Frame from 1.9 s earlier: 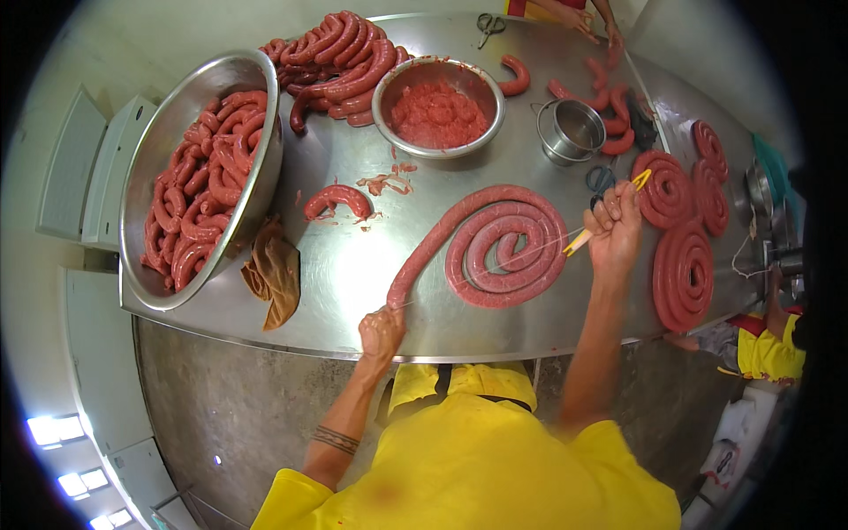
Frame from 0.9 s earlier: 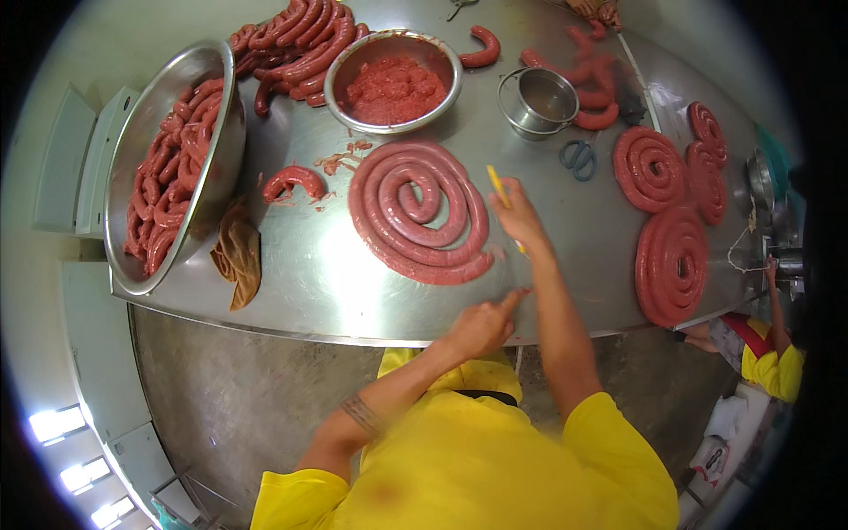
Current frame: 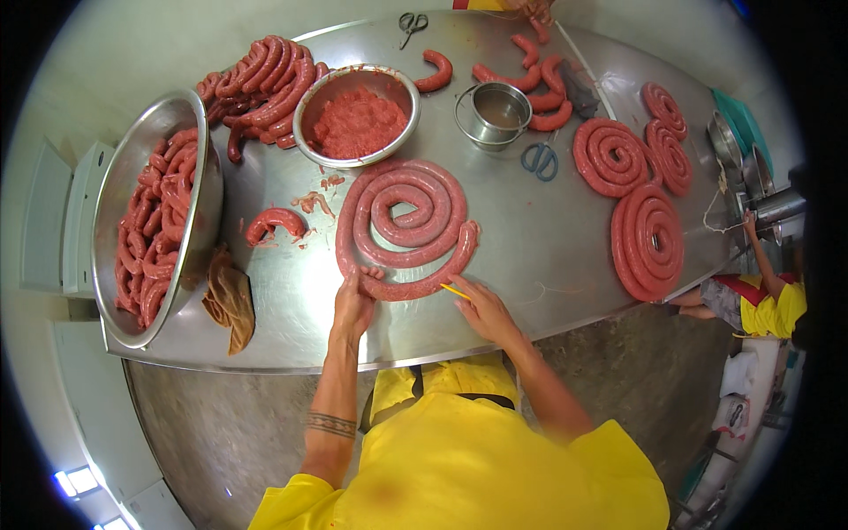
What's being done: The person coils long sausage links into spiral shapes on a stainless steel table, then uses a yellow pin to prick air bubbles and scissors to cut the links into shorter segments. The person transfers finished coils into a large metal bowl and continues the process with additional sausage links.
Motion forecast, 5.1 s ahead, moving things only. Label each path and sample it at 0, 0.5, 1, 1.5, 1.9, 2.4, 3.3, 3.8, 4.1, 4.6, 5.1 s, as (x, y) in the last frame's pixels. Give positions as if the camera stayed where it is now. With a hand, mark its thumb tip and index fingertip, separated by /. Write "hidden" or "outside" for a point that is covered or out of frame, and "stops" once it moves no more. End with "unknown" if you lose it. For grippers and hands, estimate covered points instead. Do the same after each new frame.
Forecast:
long coiled sausage: (404, 228) (407, 236) (390, 253) (402, 240) (404, 237) (397, 252) (387, 257) (391, 256) (386, 270) (406, 273) (383, 268)
yellow needle tool with twine: (460, 293) (468, 321) (359, 141) (569, 217) (365, 265) (482, 152) (408, 209) (299, 339) (392, 192) (463, 244) (501, 260)
left hand: (351, 265)/(368, 265) (375, 279)/(379, 290) (352, 288)/(381, 297) (342, 270)/(358, 273) (329, 308)/(330, 298) (342, 307)/(344, 305) (325, 323)/(325, 325) (305, 343)/(307, 342) (335, 338)/(338, 339) (381, 347)/(390, 349) (420, 325)/(416, 313)
right hand: (463, 299)/(462, 273) (467, 332)/(463, 321) (353, 113)/(343, 119) (568, 208)/(556, 196) (362, 281)/(346, 269) (510, 116)/(491, 136) (380, 232)/(374, 234) (309, 337)/(299, 333) (372, 184)/(364, 200) (439, 231)/(451, 210) (485, 276)/(499, 248)

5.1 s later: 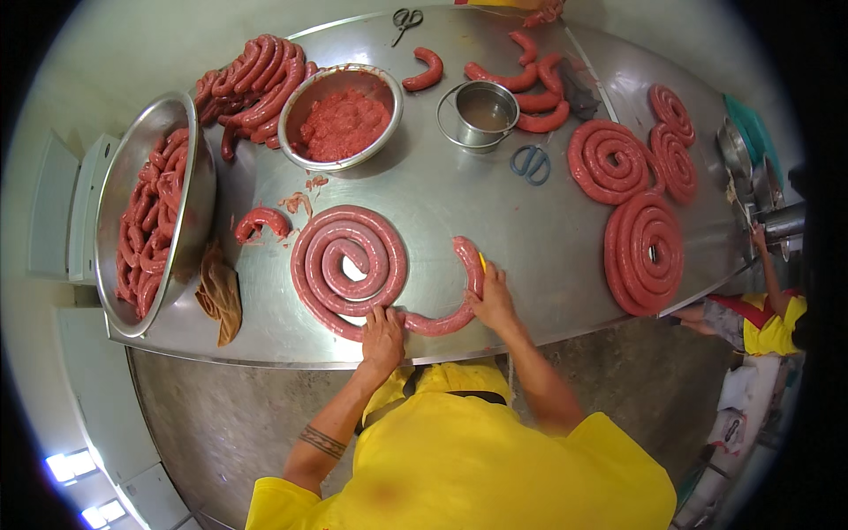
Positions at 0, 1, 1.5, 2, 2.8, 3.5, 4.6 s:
long coiled sausage: (364, 269) (402, 282) (393, 279) (401, 288) (401, 284) (395, 283) (385, 293)
yellow needle tool with twine: (484, 266) (519, 348) (485, 251) (618, 282) (511, 284) (522, 337) (596, 195)
left hand: (399, 327)/(395, 315) (463, 306)/(465, 315) (463, 283)/(460, 295) (494, 308)/(495, 317) (470, 300)/(470, 297) (468, 297)/(467, 303) (409, 334)/(405, 324)
right hand: (467, 282)/(483, 254) (517, 342)/(514, 332) (488, 255)/(482, 249) (632, 264)/(620, 271) (509, 291)/(507, 280) (521, 316)/(518, 309) (597, 187)/(589, 190)

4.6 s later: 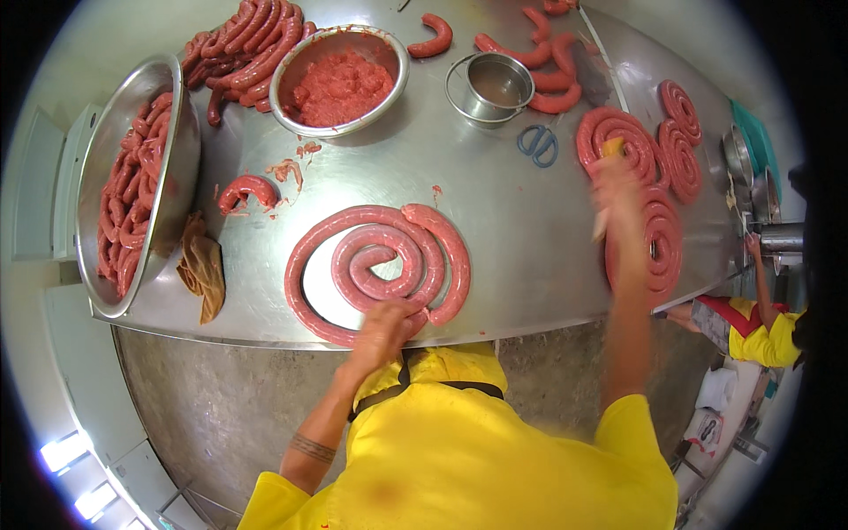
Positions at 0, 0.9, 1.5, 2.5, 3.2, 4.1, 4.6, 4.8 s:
long coiled sausage: (379, 272) (426, 234) (434, 244) (422, 246) (421, 237) (425, 240) (414, 243) (415, 240)
yellow needle tool with twine: (607, 185) (536, 310) (435, 350) (472, 261) (307, 223) (326, 203) (435, 336) (399, 277)
left hand: (403, 316)/(398, 306) (345, 250)/(364, 256) (379, 286)/(389, 305) (362, 267)/(388, 283) (304, 261)/(338, 266) (334, 273)/(357, 288) (331, 263)/(339, 268) (323, 271)/(331, 273)
right hand: (608, 178)/(600, 179) (528, 316)/(524, 305) (435, 357)/(431, 350) (463, 243)/(453, 240) (287, 211)/(283, 209) (317, 188)/(310, 185) (443, 320)/(436, 312) (395, 281)/(396, 274)

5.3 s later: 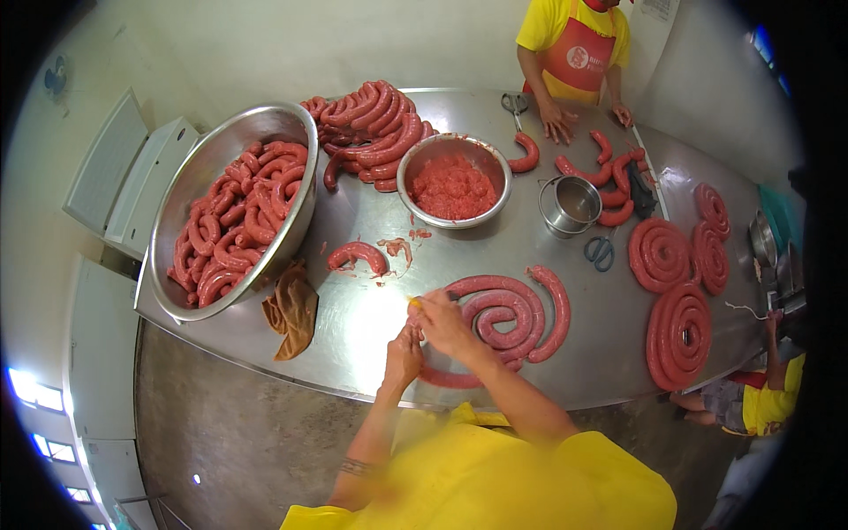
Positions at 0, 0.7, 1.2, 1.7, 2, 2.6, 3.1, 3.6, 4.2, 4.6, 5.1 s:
long coiled sausage: (501, 322) (485, 329) (469, 334) (466, 335) (471, 332) (455, 340) (455, 345) (467, 341) (450, 320) (452, 317) (494, 327)
yellow needle tool with twine: (416, 305) (491, 353) (471, 255) (493, 365) (359, 342) (462, 344) (467, 257) (540, 361) (553, 282) (620, 345) (579, 434)
left hand: (414, 332)/(419, 333) (384, 343)/(391, 345) (386, 346)/(391, 351) (371, 355)/(378, 357) (357, 356)/(359, 353) (359, 355)/(364, 358) (386, 363)/(387, 365) (397, 373)/(401, 377) (473, 374)/(470, 368) (486, 383)/(486, 377) (543, 370)/(547, 374)
right hand: (416, 306)/(417, 302) (479, 339)/(476, 327) (487, 240)/(476, 240) (477, 342)/(473, 333) (364, 352)/(360, 345) (445, 332)/(439, 323) (477, 236)/(468, 246) (538, 343)/(537, 338) (554, 270)/(538, 271) (639, 328)/(631, 332) (588, 423)/(586, 418)

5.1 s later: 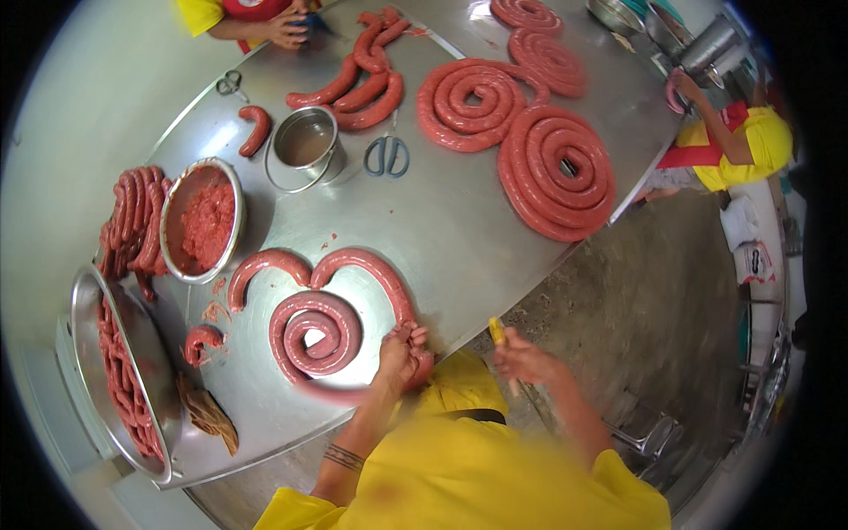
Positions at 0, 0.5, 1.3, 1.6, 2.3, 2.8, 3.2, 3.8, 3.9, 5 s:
long coiled sausage: (326, 322) (314, 327) (320, 325) (319, 328) (327, 328) (325, 326) (319, 325) (324, 329) (326, 330) (347, 309)
yellow needle tool with twine: (504, 352) (369, 290) (430, 280) (372, 309) (524, 324) (472, 256) (500, 296) (633, 210) (600, 249) (429, 271)
left hand: (411, 321)/(417, 323) (371, 309)/(377, 309) (391, 314)/(393, 315) (389, 314)/(396, 311) (398, 313)/(404, 313) (395, 310)/(396, 311) (385, 311)/(386, 310) (407, 324)/(406, 321) (410, 330)/(410, 325) (308, 328)/(324, 337)
right hand: (505, 337)/(500, 330) (372, 303)/(365, 299) (432, 289)/(430, 276) (383, 313)/(379, 310) (511, 316)/(510, 315) (476, 257)/(465, 249) (494, 297)/(489, 277) (594, 174)/(571, 158) (588, 217)/(576, 212) (419, 279)/(432, 265)

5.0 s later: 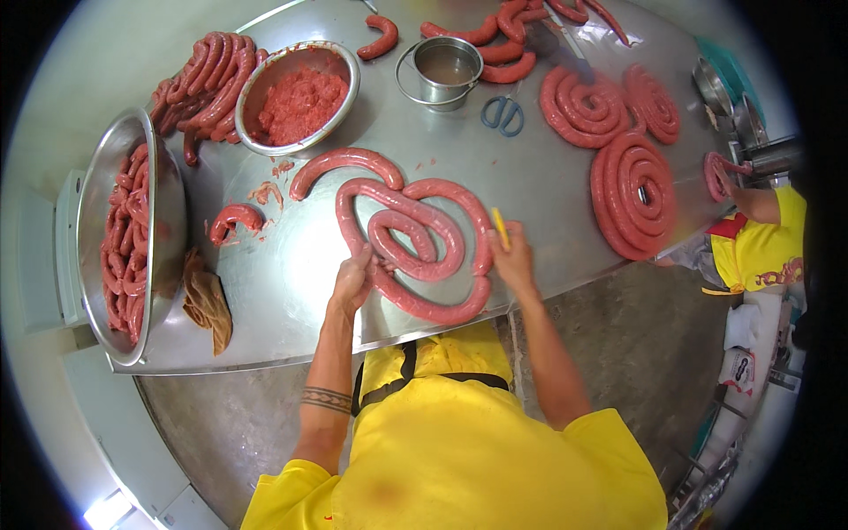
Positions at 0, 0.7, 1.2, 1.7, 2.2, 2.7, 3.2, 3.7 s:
long coiled sausage: (411, 238) (407, 232) (405, 222) (380, 238) (385, 237) (372, 248) (371, 250) (360, 256)
yellow needle tool with twine: (502, 232) (440, 346) (280, 151) (543, 73) (321, 251) (422, 118) (432, 290) (253, 265)
left hand: (364, 243)/(376, 258) (360, 282)/(360, 294) (290, 255)/(323, 271) (299, 253)/(315, 262) (284, 291)/(285, 285) (301, 295)/(308, 298) (288, 312)/(294, 312) (276, 315)/(286, 318)
right hand: (492, 236)/(506, 228) (435, 353)/(441, 345) (272, 126)/(266, 139) (549, 39)/(525, 42) (327, 265)/(320, 253) (402, 102)/(382, 118) (410, 270)/(410, 271) (256, 267)/(247, 260)

